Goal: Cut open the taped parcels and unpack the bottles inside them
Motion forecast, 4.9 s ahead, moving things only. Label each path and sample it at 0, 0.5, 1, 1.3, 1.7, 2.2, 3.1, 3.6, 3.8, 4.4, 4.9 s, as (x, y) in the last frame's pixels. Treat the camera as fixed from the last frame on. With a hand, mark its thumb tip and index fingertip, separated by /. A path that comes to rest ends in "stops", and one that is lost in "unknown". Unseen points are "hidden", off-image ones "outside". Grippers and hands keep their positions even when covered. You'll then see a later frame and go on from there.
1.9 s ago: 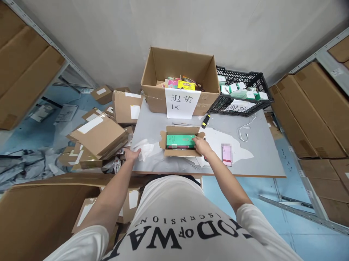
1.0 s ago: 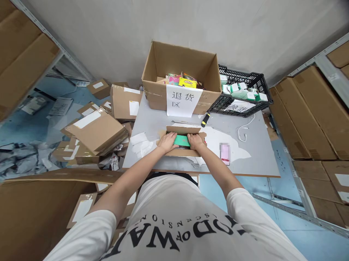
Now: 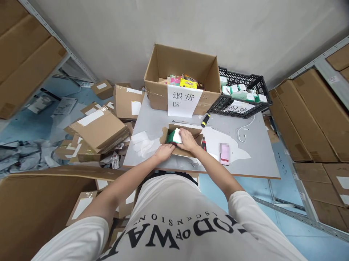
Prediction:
small open cardboard box: (182, 143) (181, 140) (175, 122) stops
green and white product box: (176, 137) (177, 132) (201, 139) (187, 151) (185, 150) (187, 150) (189, 148) (188, 148) stops
left hand: (171, 151)/(174, 149) (170, 146)/(172, 145) (167, 133)/(169, 130) (170, 137)/(170, 128) (176, 149)/(177, 139) (188, 157)/(183, 137) (181, 149)/(186, 143) (188, 157)/(186, 138) (188, 156)/(186, 137) (188, 156)/(187, 142) (188, 157)/(187, 144)
right hand: (178, 144)/(178, 135) (179, 137)/(180, 128) (206, 147)/(209, 137) (189, 156)/(188, 148) (186, 157)/(186, 147) (194, 141)/(192, 140) (192, 153)/(189, 152) (197, 155)/(195, 149) (197, 154)/(195, 148) (187, 152)/(191, 147) (188, 152)/(190, 143)

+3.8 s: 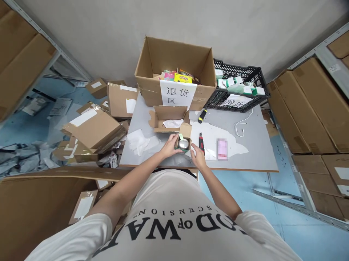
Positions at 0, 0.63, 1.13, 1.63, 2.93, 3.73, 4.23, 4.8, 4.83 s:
green and white product box: (183, 144) (181, 145) (179, 145) (180, 146) (181, 135) stops
light green bottle: (184, 144) (183, 145) (182, 144) (184, 141) (193, 135) (192, 134) stops
left hand: (183, 153)/(180, 134) (183, 153)/(182, 139) (183, 154)/(181, 141) (184, 153)/(180, 140) (187, 151)/(186, 139) (193, 152)/(186, 135) (186, 145)/(190, 138) (185, 143)/(187, 135) (186, 144)/(185, 134)
right hand: (192, 150)/(190, 144) (182, 149)/(185, 143) (183, 149)/(184, 139) (186, 142)/(188, 134) (211, 121)/(205, 111) (201, 119)/(204, 111) (211, 117)/(199, 113) (200, 115)/(198, 110) (199, 115)/(198, 110)

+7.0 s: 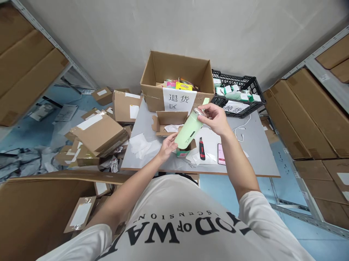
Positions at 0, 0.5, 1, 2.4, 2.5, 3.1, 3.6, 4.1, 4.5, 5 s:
light green bottle: (189, 129) (191, 136) (188, 142) (183, 147) (183, 147) hidden hidden hidden hidden hidden
left hand: (178, 145)/(179, 133) (184, 155)/(179, 134) (184, 154)/(180, 136) (184, 154)/(180, 142) (183, 154)/(179, 140) (182, 154)/(183, 149) (186, 159)/(187, 149) (185, 161)/(187, 149) (179, 154)/(182, 149) (179, 154)/(180, 149)
right hand: (198, 118)/(199, 111) (199, 137)/(199, 126) (190, 145)/(189, 135) (183, 153)/(185, 142) (186, 150)/(189, 139) (187, 151)/(185, 143) (187, 148)/(189, 144) (186, 135)/(182, 128) (189, 149)/(184, 143) (188, 150)/(185, 147)

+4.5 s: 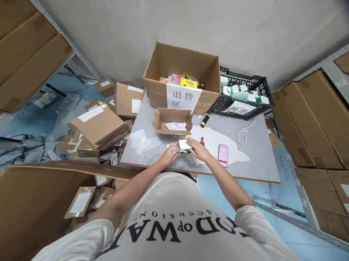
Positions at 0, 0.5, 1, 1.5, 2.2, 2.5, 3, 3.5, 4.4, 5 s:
green and white product box: (184, 146) (184, 146) (183, 148) (181, 149) (196, 139) (243, 107) (261, 54) (236, 76) (234, 86) (226, 91)
left hand: (179, 154)/(182, 149) (179, 153)/(180, 148) (181, 155)/(182, 149) (180, 155)/(179, 148) (174, 154)/(173, 149) (175, 153)/(174, 149) (178, 136)/(176, 125) (177, 136)/(175, 126) (177, 138)/(175, 129) (169, 141)/(164, 130)
right hand: (189, 150)/(184, 144) (189, 151)/(186, 147) (186, 158)/(185, 151) (185, 155)/(182, 149) (203, 144)/(204, 141) (256, 112)/(270, 111) (267, 46)/(277, 49) (238, 72)/(245, 69) (231, 86)/(237, 79) (189, 136)/(190, 122)

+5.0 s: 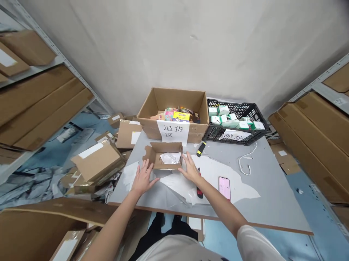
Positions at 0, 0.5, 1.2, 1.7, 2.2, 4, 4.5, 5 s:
small open cardboard box: (165, 157) (165, 157) (140, 157) (90, 182) (89, 196) hidden hidden hidden
flat sealed parcel with white label: hidden hidden (75, 251) (75, 251) (75, 251) (118, 240) (118, 241) outside
left hand: (159, 178)/(154, 165) (137, 162)/(142, 160) (115, 173)/(122, 169) (59, 205)/(66, 202) (61, 216)/(68, 210) unknown
right hand: (179, 171)/(179, 155) (177, 170)/(186, 155) (149, 173)/(153, 164) (106, 193)/(108, 175) (90, 193)/(95, 175) (102, 226)/(112, 219) (108, 225)/(118, 217) (63, 247)/(75, 240)

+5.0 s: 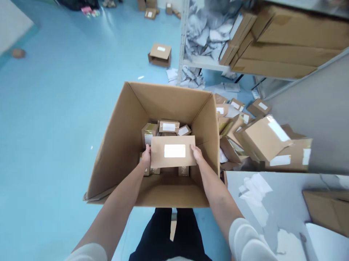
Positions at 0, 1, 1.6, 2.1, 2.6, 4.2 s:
flat sealed parcel with white label: (173, 152) (240, 207) outside outside outside outside
left hand: (145, 143)/(155, 146) (185, 180)/(199, 158) outside/(325, 251) outside/(319, 258) outside/(316, 256) outside/(285, 249)
right hand: (192, 145)/(191, 146) outside/(287, 230) outside outside outside unknown

